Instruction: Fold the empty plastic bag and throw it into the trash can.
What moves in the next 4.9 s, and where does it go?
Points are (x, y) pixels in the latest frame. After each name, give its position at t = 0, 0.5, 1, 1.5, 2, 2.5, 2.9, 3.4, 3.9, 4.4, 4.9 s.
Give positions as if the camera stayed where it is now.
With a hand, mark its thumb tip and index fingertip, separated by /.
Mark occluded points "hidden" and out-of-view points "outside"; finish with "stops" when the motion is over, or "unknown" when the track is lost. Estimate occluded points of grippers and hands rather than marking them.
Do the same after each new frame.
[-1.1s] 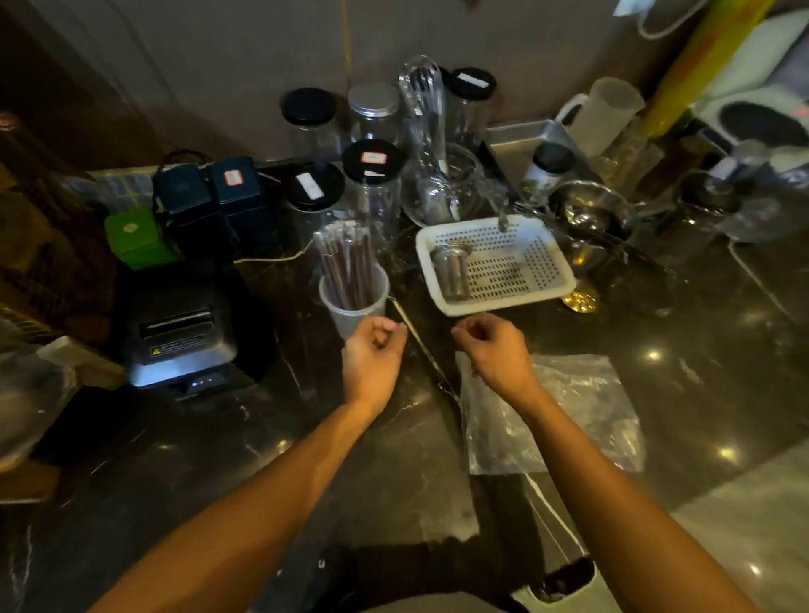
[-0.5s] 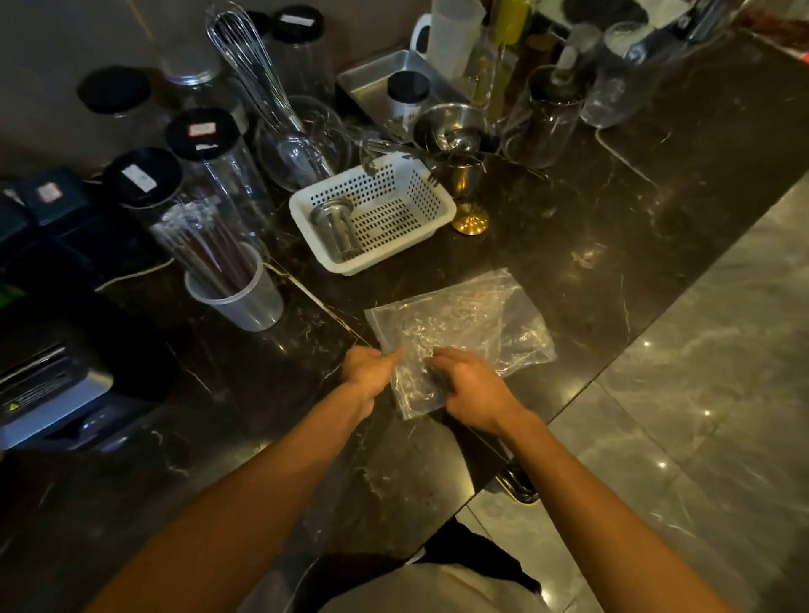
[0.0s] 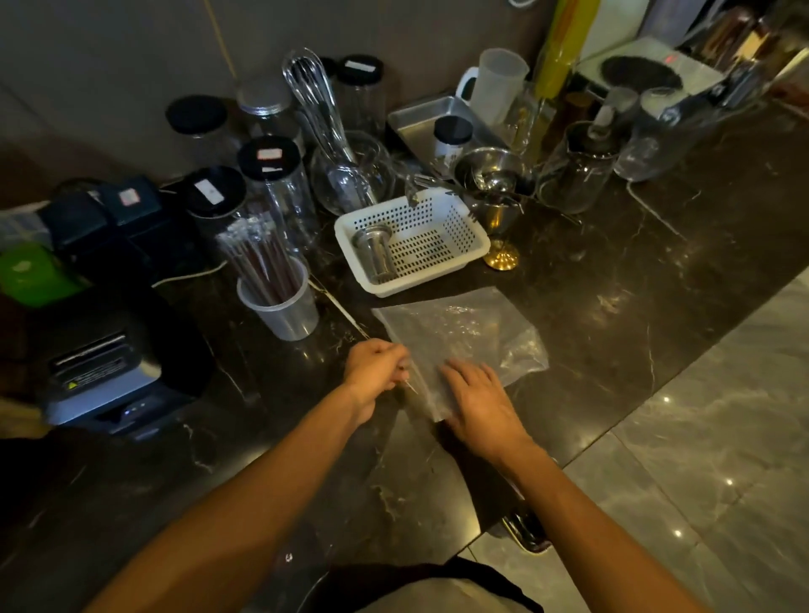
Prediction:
clear plastic bag: (464, 344) (342, 327) (297, 370) (308, 369) (300, 367) (300, 358) (316, 358) (321, 364) (289, 371) (308, 370) (308, 367)
left hand: (402, 349)/(404, 350) (305, 302)/(300, 294) (244, 332)/(264, 347) (256, 340)/(263, 375) (244, 338)/(255, 369) (241, 340)/(245, 341) (296, 382)/(273, 329) (290, 385)/(280, 338) (255, 353)/(257, 339) (263, 357)/(272, 358) (253, 352)/(266, 369)
right hand: (442, 408)/(437, 360) (395, 305)/(382, 317) (355, 326)/(352, 343) (371, 311)/(390, 351) (379, 317)/(390, 355) (378, 314)/(385, 326) (384, 338)/(372, 303) (393, 346)/(377, 305) (363, 343)/(366, 317) (380, 317)/(372, 331) (383, 307)/(375, 342)

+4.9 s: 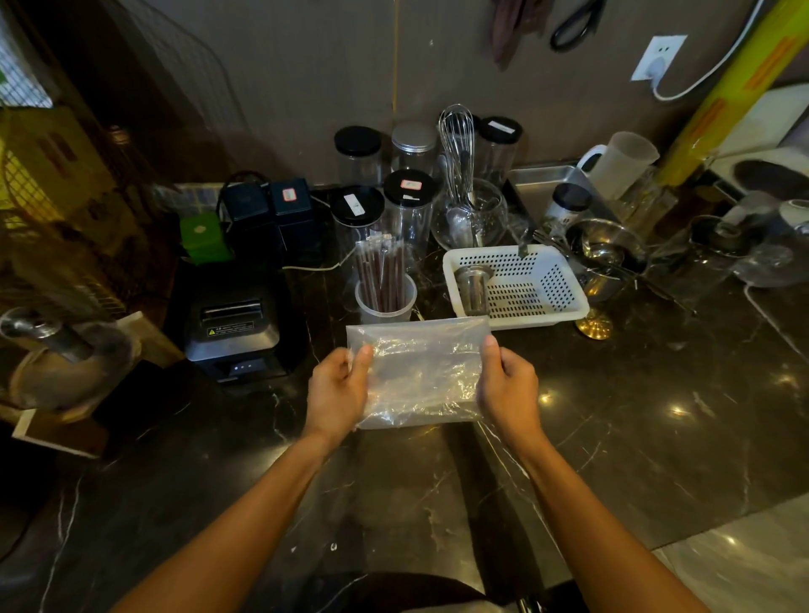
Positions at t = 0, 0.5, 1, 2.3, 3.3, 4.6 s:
clear plastic bag: (418, 373) (419, 409) (426, 380) (452, 409) (465, 431) outside
left hand: (364, 347)/(368, 365) (394, 349)/(399, 358) (391, 360)/(397, 352) (402, 386)/(413, 396) (443, 427)/(449, 414) outside
right hand: (487, 340)/(469, 369) (445, 365)/(461, 332) (456, 346)/(453, 359) (500, 385)/(477, 385) (509, 466)/(503, 465) outside

